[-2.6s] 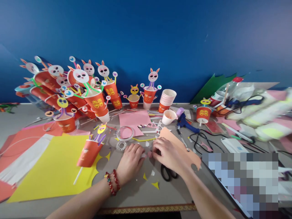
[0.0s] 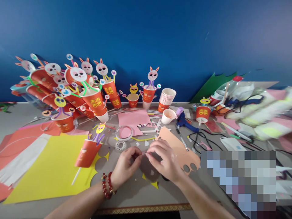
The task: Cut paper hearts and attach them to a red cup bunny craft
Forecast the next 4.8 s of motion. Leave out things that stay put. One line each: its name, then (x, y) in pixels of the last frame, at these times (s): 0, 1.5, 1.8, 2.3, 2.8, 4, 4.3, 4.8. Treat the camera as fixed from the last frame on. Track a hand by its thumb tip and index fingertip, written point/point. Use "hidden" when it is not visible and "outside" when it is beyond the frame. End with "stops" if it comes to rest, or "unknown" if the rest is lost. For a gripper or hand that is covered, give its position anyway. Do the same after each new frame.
right hand: (149, 152)/(148, 155) (147, 155)/(148, 159) (148, 155)/(148, 159) (147, 154)/(148, 159) (147, 155)/(147, 160) (154, 147)/(154, 152) (160, 139)/(158, 142) (150, 150)/(146, 150)

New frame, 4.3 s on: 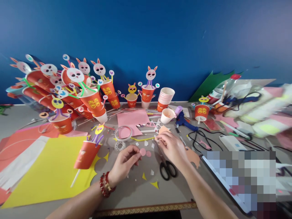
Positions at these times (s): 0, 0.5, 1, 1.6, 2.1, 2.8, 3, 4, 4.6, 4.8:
small pink paper circle with dark heart: (143, 152) (144, 154) (144, 155) (143, 155) (145, 155) (145, 157) (144, 158) (143, 152) stops
left hand: (141, 152)/(140, 156) (142, 155)/(142, 156) (143, 155)/(141, 158) (143, 154)/(141, 157) (144, 155)/(141, 156) (145, 158)/(143, 160) (144, 158)/(142, 161) (143, 153)/(141, 156) stops
right hand: (160, 139)/(158, 141) (149, 150)/(146, 150) (150, 152)/(144, 152) (149, 155)/(147, 157) (149, 152)/(150, 154) (147, 155)/(149, 157) (146, 156)/(147, 157) (147, 151)/(149, 156) stops

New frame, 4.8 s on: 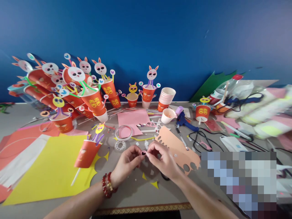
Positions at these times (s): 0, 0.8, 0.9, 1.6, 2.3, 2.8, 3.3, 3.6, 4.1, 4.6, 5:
red cup craft with yellow bunny and purple straw arms: (88, 153) (88, 153) (88, 153) (88, 153) (113, 152) (126, 148) (129, 150) (131, 153) (132, 154) stops
small pink paper circle with dark heart: (144, 153) (148, 147) (148, 147) (148, 147) (148, 144) (152, 141) (154, 140) (154, 140) stops
left hand: (145, 155)/(141, 156) (140, 153)/(139, 158) (142, 159)/(144, 159) (86, 147)/(81, 139) (115, 158)/(110, 141) (124, 146)/(121, 134) (130, 146)/(127, 136) (133, 149)/(128, 137) (135, 151)/(129, 139) (136, 153)/(129, 140) (136, 154)/(129, 140)
right hand: (147, 152)/(150, 156) (152, 146)/(155, 150) (152, 146)/(155, 149) (151, 146)/(155, 150) (152, 143)/(156, 148) (156, 138)/(159, 144) stops

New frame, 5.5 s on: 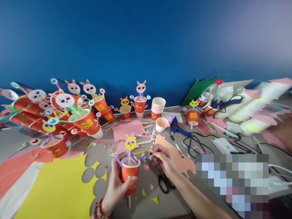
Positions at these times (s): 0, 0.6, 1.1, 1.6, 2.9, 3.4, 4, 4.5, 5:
left hand: (133, 173)/(125, 158) (134, 182)/(125, 161) (135, 179)/(126, 160) stops
right hand: (153, 152)/(156, 155) (154, 154)/(157, 157) (152, 153)/(156, 158) (152, 152)/(156, 158) (150, 153)/(152, 156) stops

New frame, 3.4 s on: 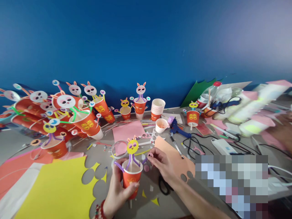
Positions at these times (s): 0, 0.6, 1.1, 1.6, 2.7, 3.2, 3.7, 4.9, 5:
red cup craft with yellow bunny and purple straw arms: (132, 176) (132, 176) (132, 176) (132, 176) (132, 176) (124, 173) (124, 172) (122, 172) (121, 172)
small pink paper circle with dark heart: (150, 156) (150, 156) (150, 156) (150, 156) (150, 156) (141, 149) (140, 148) (138, 147) (137, 147)
left hand: (136, 179)/(126, 161) (136, 180)/(127, 161) (135, 180)/(126, 161) (135, 180)/(126, 161) (136, 181)/(127, 161) (127, 173)/(119, 157) (126, 172)/(118, 157) stops
right hand: (148, 155)/(153, 159) (149, 156)/(152, 159) (149, 155)/(151, 159) (152, 154)/(150, 159) (151, 154)/(151, 160) (150, 153)/(148, 157) (150, 171)/(148, 167) (150, 169)/(149, 169) (150, 167)/(150, 168)

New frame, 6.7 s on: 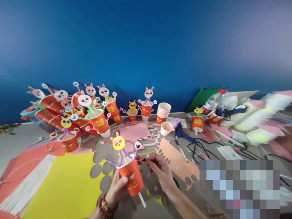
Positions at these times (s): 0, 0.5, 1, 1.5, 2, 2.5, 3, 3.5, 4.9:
red cup craft with yellow bunny and purple straw arms: (130, 174) (131, 174) (131, 175) (132, 175) (130, 175) (130, 175) (129, 175) (130, 176) (141, 175)
small pink paper circle with dark heart: (138, 145) (143, 152) (144, 153) (144, 153) (137, 146) (136, 146) (138, 146) (140, 147) (139, 155)
left hand: (126, 176)/(134, 159) (130, 185)/(129, 162) (131, 186)/(128, 160) (131, 185)/(129, 160) (124, 178)/(134, 161) (123, 176)/(134, 160) (123, 176)/(134, 160) (124, 176)/(136, 160) (136, 166)/(138, 162)
right hand: (148, 160)/(148, 163) (149, 158)/(149, 163) (149, 159)/(150, 164) (149, 159)/(150, 164) (149, 159)/(149, 163) (150, 159)/(148, 161) (152, 159)/(149, 159) (151, 160)/(148, 161) (141, 151)/(142, 153)

